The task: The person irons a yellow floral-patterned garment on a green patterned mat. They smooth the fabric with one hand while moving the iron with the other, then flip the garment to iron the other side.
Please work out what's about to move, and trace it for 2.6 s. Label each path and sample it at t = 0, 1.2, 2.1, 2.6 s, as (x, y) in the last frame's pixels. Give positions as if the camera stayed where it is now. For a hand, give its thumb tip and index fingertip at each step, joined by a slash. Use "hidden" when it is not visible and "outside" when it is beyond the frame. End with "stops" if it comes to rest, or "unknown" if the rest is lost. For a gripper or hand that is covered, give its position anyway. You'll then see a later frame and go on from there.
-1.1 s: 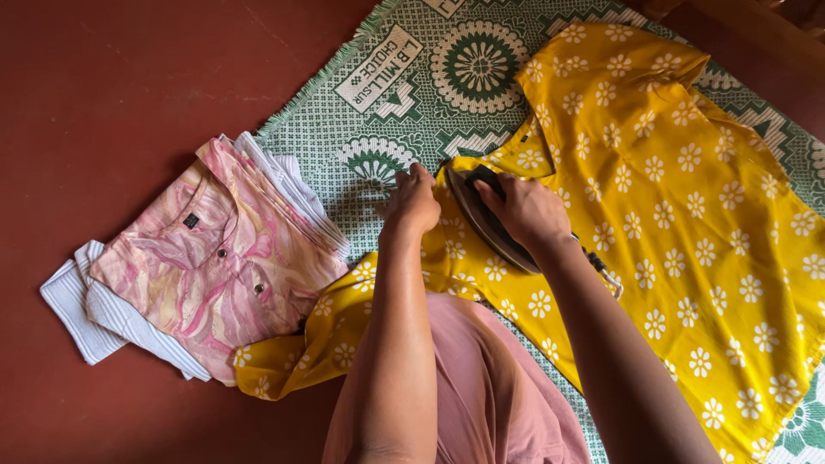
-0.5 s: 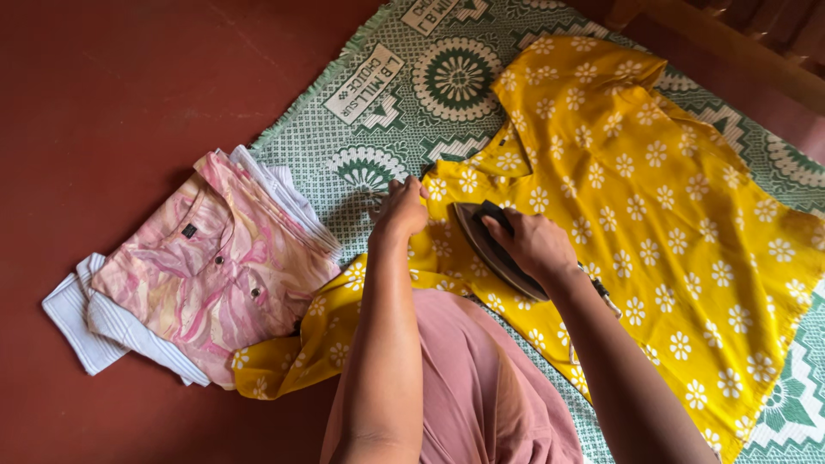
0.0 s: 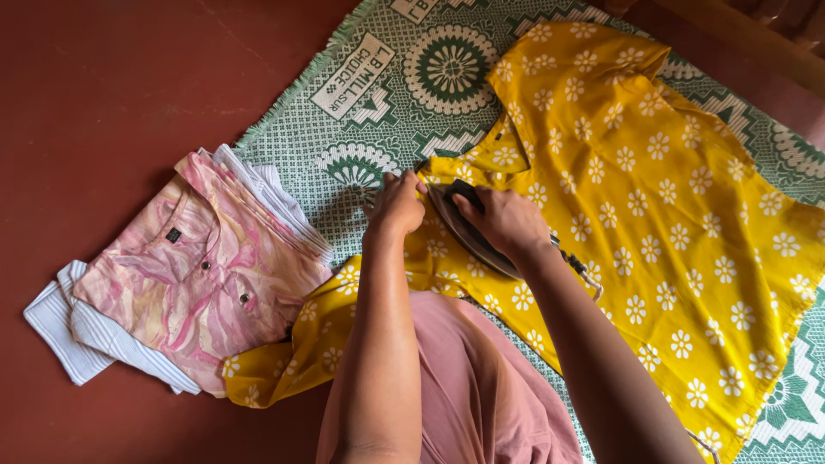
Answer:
clothes iron with black handle: (472, 227) (500, 272) (528, 268) (524, 266)
right hand: (456, 202)/(478, 207) (485, 261)/(501, 254) (522, 244)/(540, 247) (515, 242)/(527, 242)

